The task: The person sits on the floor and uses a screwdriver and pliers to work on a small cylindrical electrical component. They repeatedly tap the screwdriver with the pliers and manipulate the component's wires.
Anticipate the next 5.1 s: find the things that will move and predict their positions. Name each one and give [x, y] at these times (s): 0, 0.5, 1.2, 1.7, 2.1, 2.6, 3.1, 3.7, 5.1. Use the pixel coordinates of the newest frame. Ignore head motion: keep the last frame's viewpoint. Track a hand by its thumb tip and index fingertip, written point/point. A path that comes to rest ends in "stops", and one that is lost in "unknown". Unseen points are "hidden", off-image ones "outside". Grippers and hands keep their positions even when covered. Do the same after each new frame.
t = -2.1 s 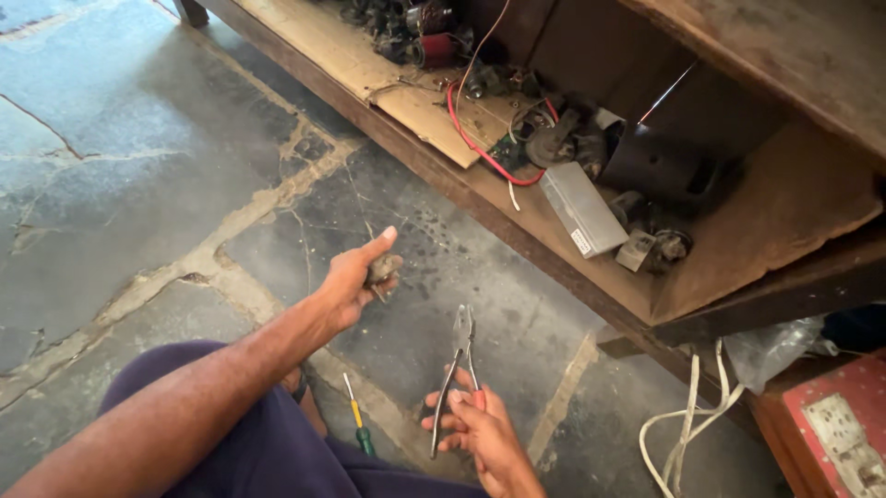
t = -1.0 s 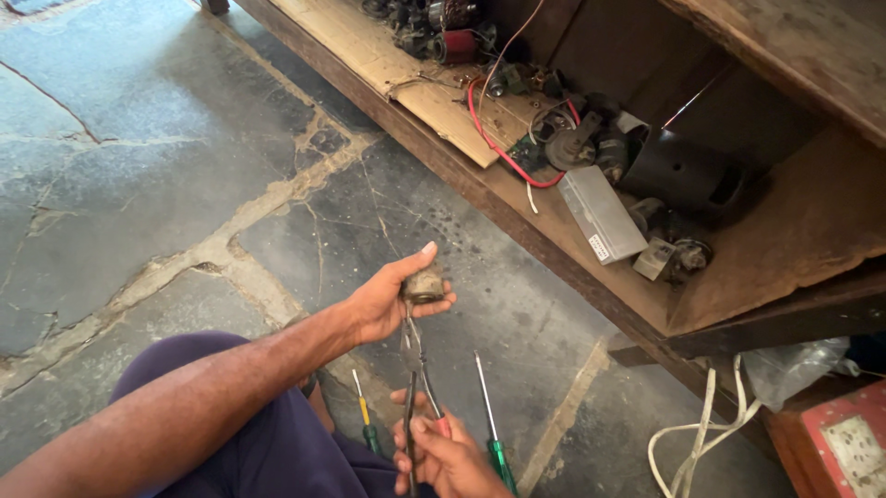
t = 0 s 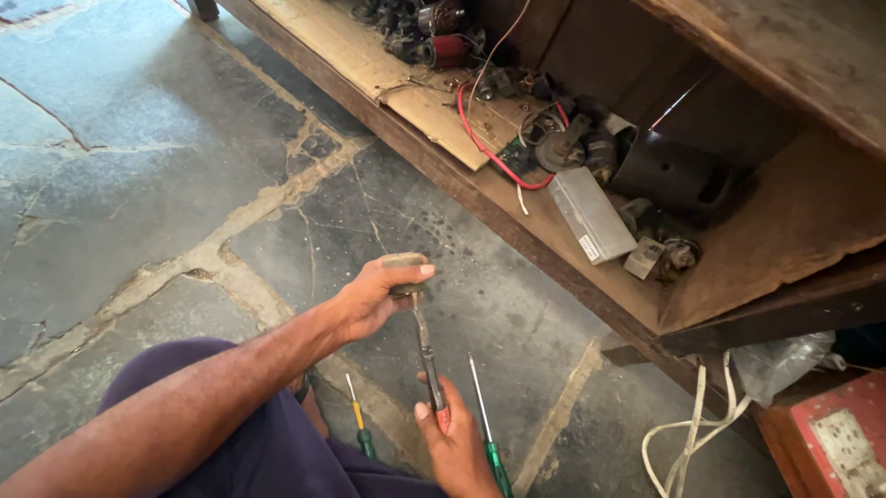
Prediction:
small cylindrical metal component: [406, 273] [406, 269] [407, 274] [412, 267] [413, 276] [406, 268] [427, 268] [425, 272] [437, 264]
pliers with one red grip: [428, 360] [436, 355] [427, 358] [426, 357] [433, 358] [445, 351] [455, 352] [432, 361] [466, 348]
left hand: [429, 269]/[428, 262] [431, 268]/[431, 263] [432, 270]/[430, 268] [430, 270]/[428, 259] [413, 267]/[429, 263] [433, 270]/[431, 263] [424, 266]/[433, 266] [417, 258]/[433, 261] [447, 267]/[445, 261]
right hand: [417, 403]/[423, 374] [426, 401]/[434, 370] [429, 407]/[443, 370] [426, 404]/[444, 370] [431, 401]/[450, 368] [440, 395]/[460, 367] [445, 391]/[462, 363] [428, 394]/[449, 364] [460, 391]/[478, 362]

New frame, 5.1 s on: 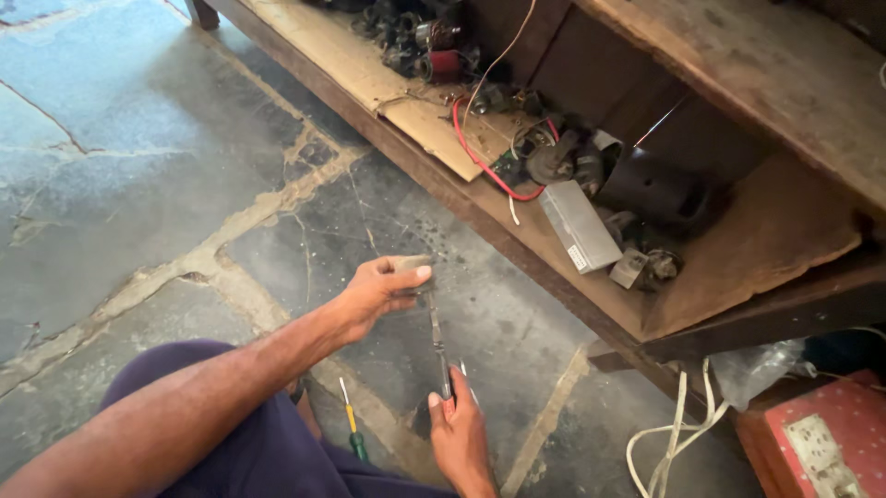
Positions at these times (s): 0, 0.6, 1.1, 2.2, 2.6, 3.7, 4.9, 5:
small cylindrical metal component: [414, 271] [420, 275] [397, 278] [365, 251] [395, 254] [416, 274] [408, 343] [408, 344]
pliers with one red grip: [440, 354] [429, 357] [426, 352] [489, 346] [476, 373] [410, 386] [433, 367] [433, 367]
small green screwdriver with yellow shaft: [353, 423] [353, 423] [353, 423] [353, 423] [353, 423] [353, 423] [459, 334] [458, 331]
left hand: [422, 274]/[422, 268] [422, 276]/[427, 268] [413, 264]/[413, 266] [373, 231]/[375, 248] [419, 265]/[403, 239] [442, 309]/[422, 250] [396, 362]/[422, 333] [396, 363]/[422, 333]
right hand: [432, 395]/[452, 368] [427, 400]/[447, 371] [441, 404]/[457, 356] [484, 400]/[487, 350] [468, 387]/[465, 376] [404, 427]/[431, 375] [460, 355]/[468, 339] [461, 351]/[468, 338]

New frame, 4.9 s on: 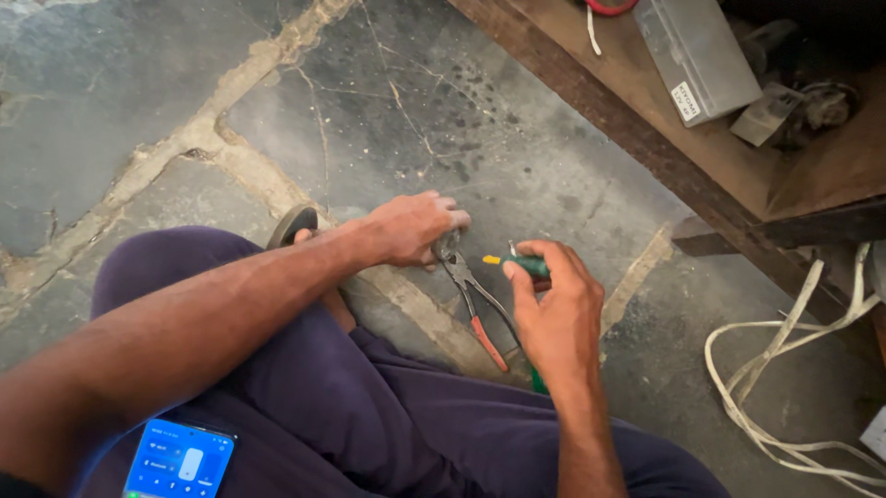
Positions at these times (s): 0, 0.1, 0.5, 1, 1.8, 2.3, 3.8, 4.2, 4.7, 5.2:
pliers with one red grip: [473, 297] [473, 297] [473, 297] [473, 297] [473, 297] [473, 297] [647, 273] [593, 257] [530, 264] [509, 270]
small green screwdriver with yellow shaft: [509, 263] [507, 258] [489, 258] [487, 261] [474, 260] [473, 245] [481, 253] [482, 255] [478, 262] [476, 265]
left hand: [431, 267]/[462, 231] [431, 267]/[462, 230] [422, 257]/[443, 231] [431, 275]/[460, 233] [448, 277]/[480, 237] [463, 265]/[474, 245] [467, 275]/[468, 257] [465, 277]/[469, 260] [462, 272]/[476, 257] [457, 277]/[476, 255]
right hand: [510, 267]/[522, 246] [512, 262]/[521, 244] [496, 266]/[502, 247] [491, 266]/[497, 247] [476, 264]/[483, 238] [484, 293]/[516, 244] [617, 322]/[619, 273] [561, 307]/[581, 260] [508, 313]/[536, 271] [500, 314]/[534, 274]

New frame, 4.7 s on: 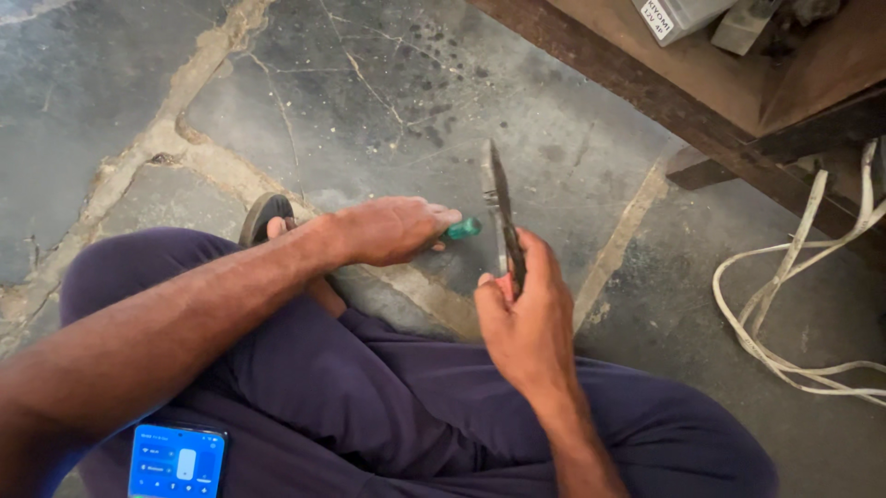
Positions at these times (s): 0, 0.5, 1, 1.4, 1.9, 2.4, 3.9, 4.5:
pliers with one red grip: [504, 224] [484, 233] [517, 210] [487, 229] [486, 232] [532, 212] [521, 207] [515, 206]
small green screwdriver with yellow shaft: [457, 230] [456, 234] [457, 237] [455, 236] [448, 236] [455, 206] [451, 191] [456, 202]
left hand: [442, 244]/[456, 226] [439, 249]/[457, 224] [439, 252]/[460, 226] [438, 252]/[457, 229] [433, 252]/[445, 233] [444, 228]/[442, 210] stops
right hand: [488, 279]/[514, 231] [482, 281]/[513, 234] [499, 272]/[531, 232] [481, 277]/[513, 238] [479, 278]/[502, 252] [505, 256]/[531, 239] [498, 257]/[523, 240] [491, 253]/[521, 234]

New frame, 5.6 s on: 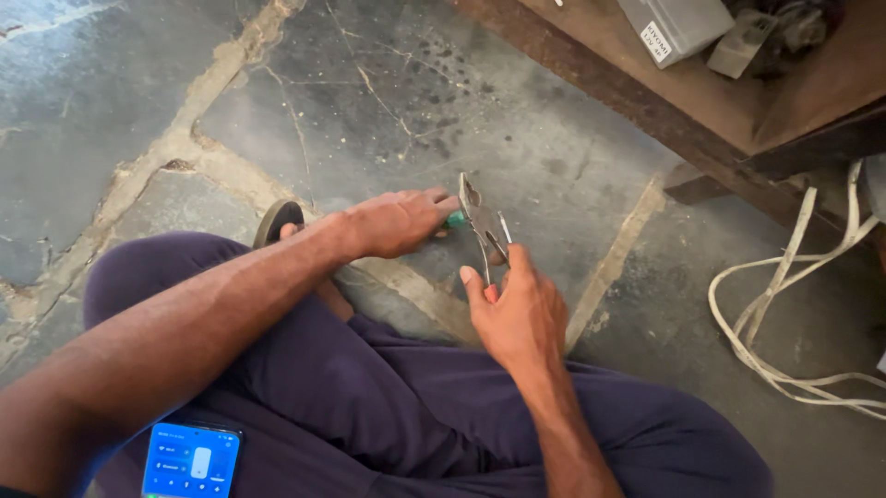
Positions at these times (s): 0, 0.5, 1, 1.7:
pliers with one red grip: [483, 235] [592, 259] [491, 230] [552, 234]
right hand: [465, 268]/[500, 260] [525, 263]/[561, 252] [468, 266]/[503, 264] [492, 250]/[535, 231]

